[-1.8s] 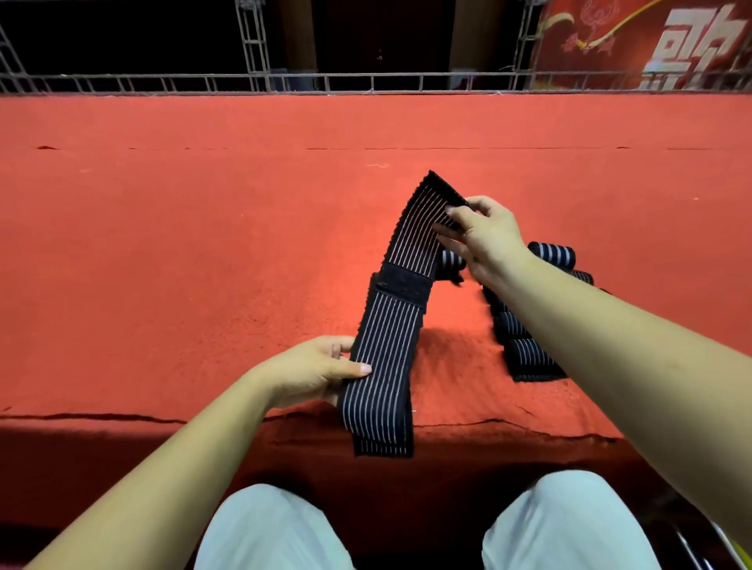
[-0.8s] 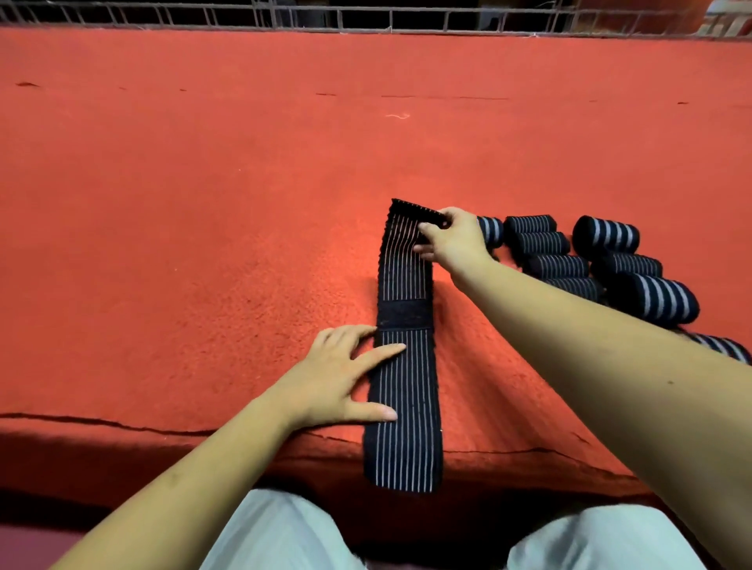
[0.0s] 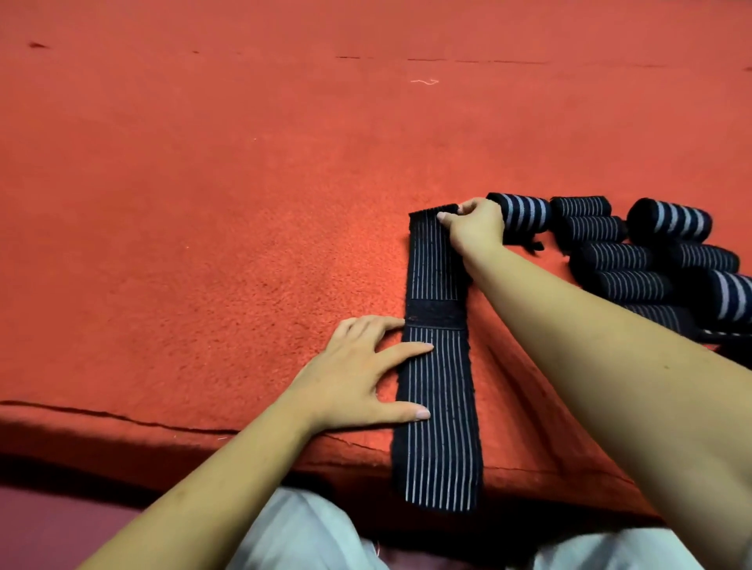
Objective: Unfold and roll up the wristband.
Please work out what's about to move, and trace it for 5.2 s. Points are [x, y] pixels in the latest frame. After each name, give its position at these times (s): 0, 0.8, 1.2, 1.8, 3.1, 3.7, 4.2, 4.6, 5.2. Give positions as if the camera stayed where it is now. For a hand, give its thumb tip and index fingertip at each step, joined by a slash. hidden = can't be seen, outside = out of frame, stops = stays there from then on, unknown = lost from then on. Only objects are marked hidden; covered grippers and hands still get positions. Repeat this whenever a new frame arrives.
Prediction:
black thin-striped wristband: [436, 347] [456, 370] [468, 384] [474, 397] [488, 394] [491, 389] [502, 389] stops
left hand: [423, 407]/[429, 338] [429, 308]/[441, 311] [434, 331]/[456, 328] [447, 369]/[467, 341] [491, 348]/[485, 352] [476, 356]/[487, 338] [492, 366]/[495, 335] [498, 382]/[500, 334] [496, 361]/[487, 343]
right hand: [440, 212]/[455, 215] [482, 320]/[492, 321] [500, 338]/[505, 330] [502, 366]/[506, 333] [513, 363]/[513, 338] [517, 358]/[499, 344] [527, 367]/[517, 337] [546, 363]/[512, 331] [514, 396]/[518, 350]

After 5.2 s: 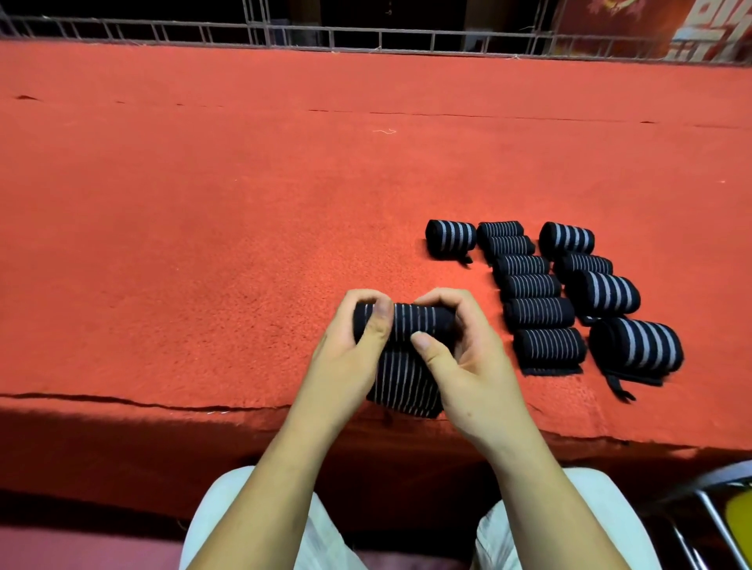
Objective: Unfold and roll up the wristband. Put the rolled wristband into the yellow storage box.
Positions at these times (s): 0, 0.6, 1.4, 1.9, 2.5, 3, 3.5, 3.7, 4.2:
black thin-striped wristband: [404, 329] [414, 334] [424, 340] [440, 326] [445, 337] [468, 355] outside outside outside
black thin-striped rolled wristband: [549, 348] [549, 348] [549, 348] [549, 348] [538, 354] [545, 368] outside outside outside
left hand: [389, 303]/[395, 304] [415, 333]/[415, 312] [418, 330]/[414, 317] [430, 328]/[428, 311] [446, 340]/[440, 310] [469, 360]/[465, 328] outside outside outside
right hand: [413, 336]/[411, 305] [424, 325]/[416, 306] [422, 344]/[435, 326] [426, 353]/[453, 326] [551, 356]/[527, 331] [554, 362]/[545, 356] outside outside outside

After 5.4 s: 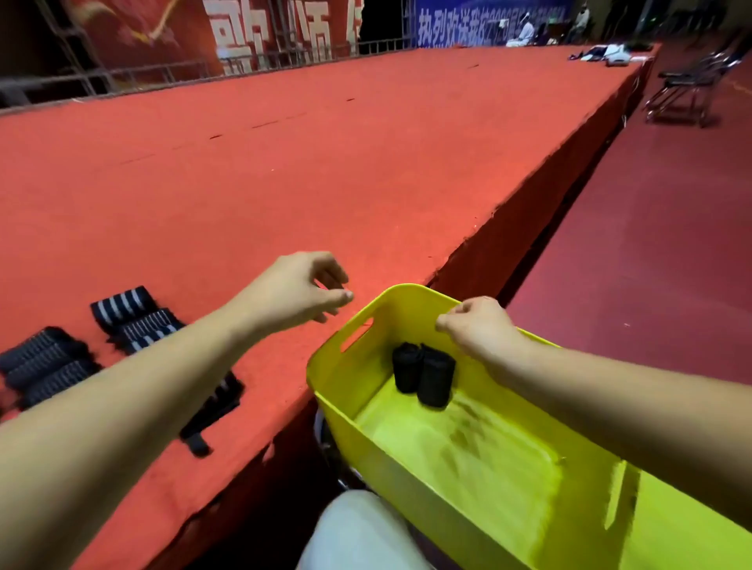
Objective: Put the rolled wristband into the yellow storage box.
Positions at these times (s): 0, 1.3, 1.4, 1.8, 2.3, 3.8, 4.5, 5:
large wide-striped rolled wristband: [215, 403] [195, 371] [207, 380] [209, 384] [227, 348] [484, 414] [487, 420] [487, 420]
black wide-striped rolled wristband: [153, 340] [153, 340] [169, 352] [184, 357] [153, 299] [449, 400] [449, 392] [449, 392]
left hand: [348, 295]/[343, 288] [154, 370]/[165, 356] [146, 345]/[150, 327] [186, 361]/[159, 339] [150, 305]/[165, 283] [438, 412]/[448, 366] [432, 365]/[428, 332] [143, 343]/[139, 347]
right hand: [436, 328]/[446, 338] [181, 396]/[208, 361] [193, 402]/[217, 369] [200, 410]/[222, 370] [219, 383]/[260, 330] [466, 420]/[509, 413] [491, 412]/[507, 415] [270, 323]/[275, 336]

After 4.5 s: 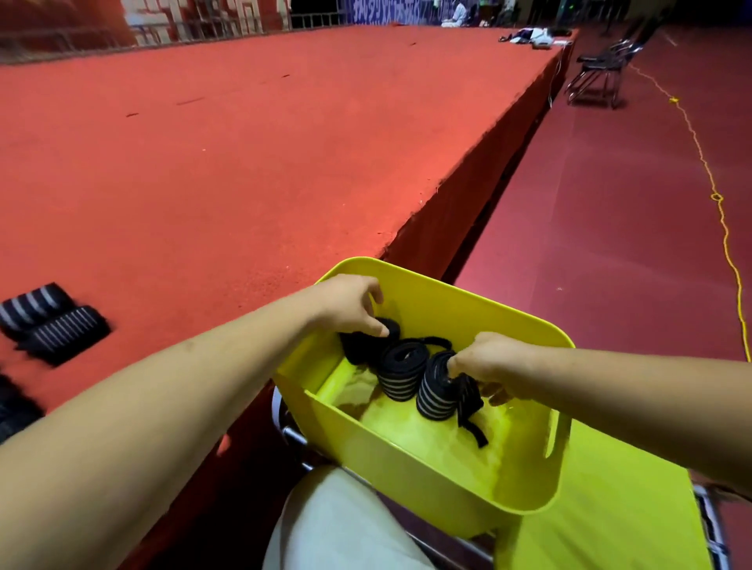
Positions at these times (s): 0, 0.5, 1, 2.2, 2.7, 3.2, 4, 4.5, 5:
black thin-striped rolled wristband: outside outside outside [123, 348] [394, 360] [373, 378] [365, 388] [356, 393] [356, 393]
black thin-striped rolled wristband: outside outside outside [46, 359] [322, 331] [335, 378] [331, 383] [323, 382] [323, 382]
left hand: [388, 333]/[382, 303] [59, 339]/[54, 344] outside [62, 355]/[49, 323] [327, 339]/[332, 303] [339, 386]/[345, 344] [342, 383]/[345, 345] [140, 303]/[139, 302] outside
right hand: [447, 372]/[461, 373] [211, 303]/[219, 316] outside/[19, 459] [143, 357]/[145, 325] [391, 372]/[396, 346] [373, 391]/[382, 370] [359, 399]/[373, 367] [289, 293]/[297, 282] [37, 354]/[42, 342]

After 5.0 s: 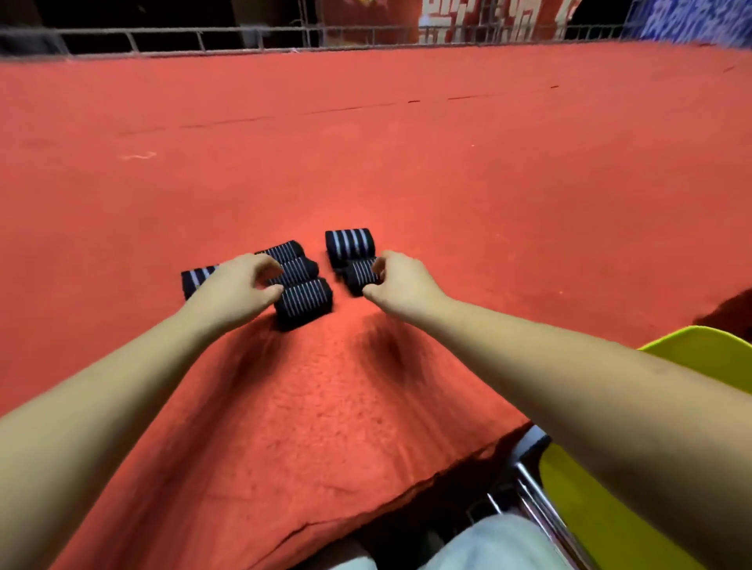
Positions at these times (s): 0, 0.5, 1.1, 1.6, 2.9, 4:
black thin-striped rolled wristband: [304, 302] [312, 302] [664, 326] [719, 496] [704, 536] [727, 550]
black thin-striped rolled wristband: [362, 275] [361, 287] outside outside outside outside
left hand: [278, 288]/[278, 277] [308, 312]/[305, 286] [657, 362]/[659, 302] [703, 513]/[730, 474] [680, 536]/[717, 501] [560, 320]/[554, 311]
right hand: [374, 286]/[375, 277] [362, 289]/[359, 272] outside outside outside [701, 350]/[697, 338]

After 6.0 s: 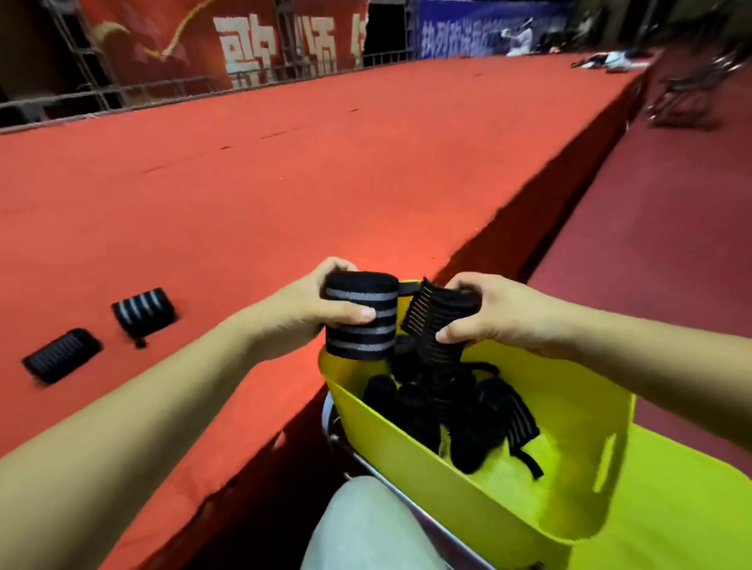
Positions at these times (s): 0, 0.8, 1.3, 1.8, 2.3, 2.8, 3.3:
black wide-striped rolled wristband: [361, 314] [400, 400] [394, 403] [395, 417] [396, 423] [402, 431] hidden
black thin-striped rolled wristband: [444, 321] [452, 433] [463, 429] [444, 452] [439, 447] [444, 450] [498, 466]
left hand: [381, 320]/[368, 285] [389, 422]/[411, 381] [371, 415]/[409, 386] [376, 428]/[418, 404] [381, 428]/[409, 409] [394, 406]/[399, 400] [215, 319]/[223, 320]
right hand: [441, 341]/[446, 317] [453, 448]/[436, 415] [468, 444]/[446, 410] [454, 462]/[434, 433] [433, 468]/[437, 426] [437, 477]/[451, 438] [317, 291]/[326, 295]

